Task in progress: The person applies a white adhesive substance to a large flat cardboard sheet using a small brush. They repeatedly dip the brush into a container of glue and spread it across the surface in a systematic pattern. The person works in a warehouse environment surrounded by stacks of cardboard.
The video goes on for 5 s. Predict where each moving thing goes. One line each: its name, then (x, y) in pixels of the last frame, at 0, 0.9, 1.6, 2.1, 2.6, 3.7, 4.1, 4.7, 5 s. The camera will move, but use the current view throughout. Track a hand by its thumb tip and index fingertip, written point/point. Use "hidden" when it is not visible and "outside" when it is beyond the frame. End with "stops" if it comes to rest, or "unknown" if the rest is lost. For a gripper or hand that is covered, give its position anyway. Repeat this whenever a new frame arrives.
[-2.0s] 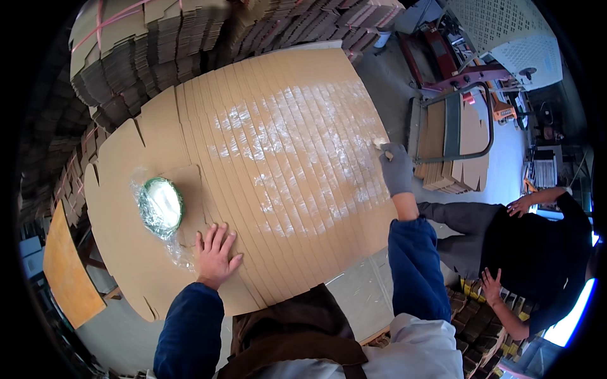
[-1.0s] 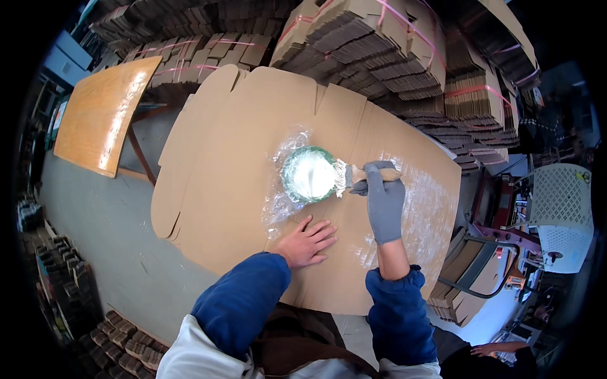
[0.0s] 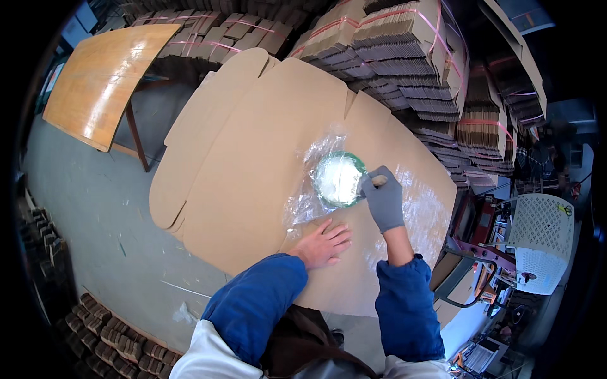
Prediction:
small wooden-handled glue brush: (374, 181) (397, 237) (411, 202) (414, 168) (430, 186) (422, 176) (413, 191) (379, 226) (377, 236)
right hand: (365, 175)/(371, 180) (406, 233)/(403, 235) (403, 196)/(405, 198) (410, 163)/(413, 168) (431, 180)/(432, 186) (419, 170)/(422, 173) (411, 189)/(413, 191) (384, 225)/(386, 225) (378, 242)/(379, 239)

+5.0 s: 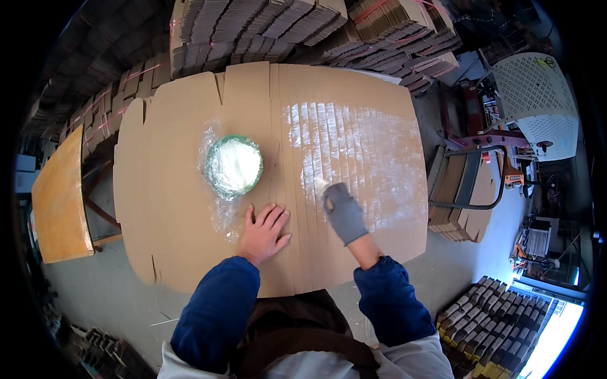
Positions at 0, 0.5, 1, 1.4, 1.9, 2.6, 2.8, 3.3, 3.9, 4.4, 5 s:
small wooden-handled glue brush: (324, 193) (334, 166) (345, 170) (331, 206) (364, 204) (379, 163) (382, 164) (350, 221) (376, 234) (367, 234) (386, 232)
right hand: (329, 199)/(329, 195) (343, 178)/(339, 169) (350, 172)/(349, 167) (350, 215)/(347, 206) (365, 216)/(365, 208) (373, 177)/(373, 168) (380, 174)/(380, 168) (359, 230)/(358, 221) (365, 249)/(362, 240) (360, 250)/(358, 244) (388, 248)/(384, 240)

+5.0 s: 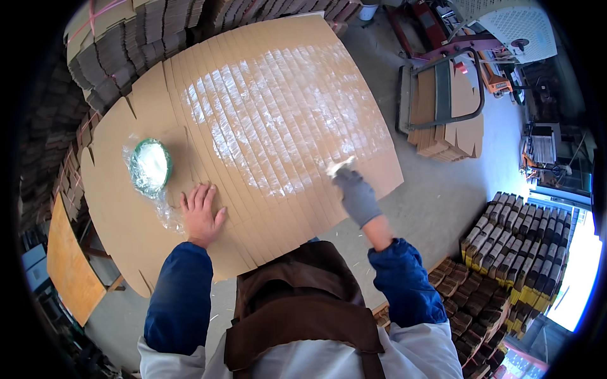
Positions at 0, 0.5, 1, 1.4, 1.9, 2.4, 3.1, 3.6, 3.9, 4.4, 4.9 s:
small wooden-handled glue brush: (339, 171) (317, 168) (371, 118) (332, 137) (344, 97) (348, 89) (360, 104) (357, 105) (345, 122) (383, 115) (389, 139)
left hand: (222, 210)/(212, 187) (221, 213)/(211, 190) (225, 210)/(214, 189) (216, 184)/(206, 167) unknown
right hand: (347, 189)/(339, 182) (336, 179)/(329, 168) (367, 126)/(366, 117) (340, 147)/(337, 136) (344, 113)/(337, 104) (346, 106)/(344, 96) (365, 109)/(364, 101) (359, 107)/(358, 100) (352, 124)/(352, 117) (378, 122)/(377, 115) (383, 146)/(383, 139)

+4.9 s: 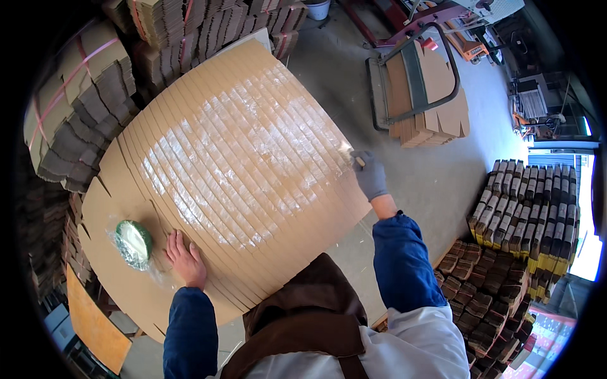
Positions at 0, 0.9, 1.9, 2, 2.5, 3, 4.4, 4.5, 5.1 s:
small wooden-handled glue brush: (353, 156) (349, 186) (265, 118) (300, 85) (244, 94) (241, 74) (228, 95) (240, 88) (246, 92)
right hand: (348, 165)/(346, 158) (352, 193)/(346, 185) (281, 129)/(270, 121) (303, 98)/(297, 87) (256, 94)/(253, 86) (233, 72)/(243, 74) (240, 108)/(231, 102) (245, 104)/(235, 98) (255, 98)/(248, 91)

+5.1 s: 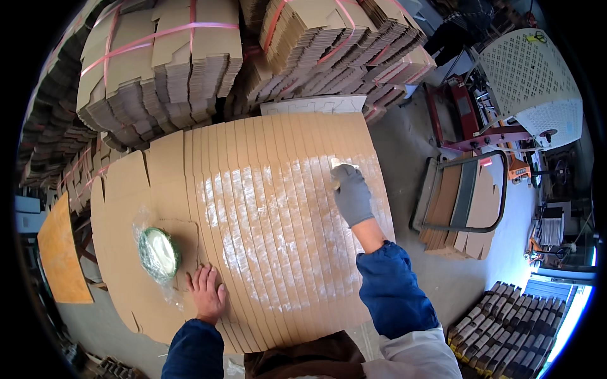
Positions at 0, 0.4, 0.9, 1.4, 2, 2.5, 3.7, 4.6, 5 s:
small wooden-handled glue brush: (338, 171) (361, 165) (353, 183) (352, 176) (370, 190) (353, 213) (355, 260) (233, 259) (221, 249)
left hand: (222, 288)/(213, 271) (222, 288)/(213, 271) (220, 286)/(213, 267) (222, 284)/(214, 266) (223, 284)/(215, 267) (221, 282)/(215, 264) (224, 277)/(216, 261) (148, 264)/(150, 255) (149, 250)/(162, 242)
right hand: (343, 180)/(340, 170) (356, 171)/(358, 163) (349, 194)/(348, 186) (346, 178)/(348, 174) (364, 193)/(365, 189) (352, 218)/(353, 211) (345, 266)/(347, 258) (252, 259)/(243, 253) (231, 250)/(224, 243)

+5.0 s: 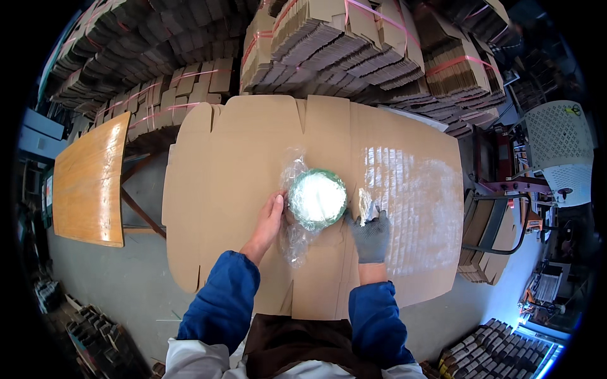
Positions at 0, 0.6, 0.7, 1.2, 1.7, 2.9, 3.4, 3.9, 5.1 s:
small wooden-handled glue brush: (366, 208) (362, 207) (361, 206) (363, 223) (382, 236) (349, 96) (341, 85) (345, 89) (351, 156)
left hand: (278, 195)/(287, 192) (275, 196)/(280, 189) (276, 194)/(282, 191) (286, 215)/(290, 218) (292, 221)/(291, 222) (289, 224)/(289, 222) (288, 228)/(288, 221) (287, 229)/(287, 221) (282, 227)/(282, 217)
right hand: (380, 210)/(370, 204) (378, 209)/(370, 203) (376, 209)/(370, 203) (382, 224)/(371, 216) (378, 230)/(374, 225) (350, 102)/(354, 99) (341, 94)/(348, 89) (343, 98)/(350, 94) (342, 160)/(335, 152)

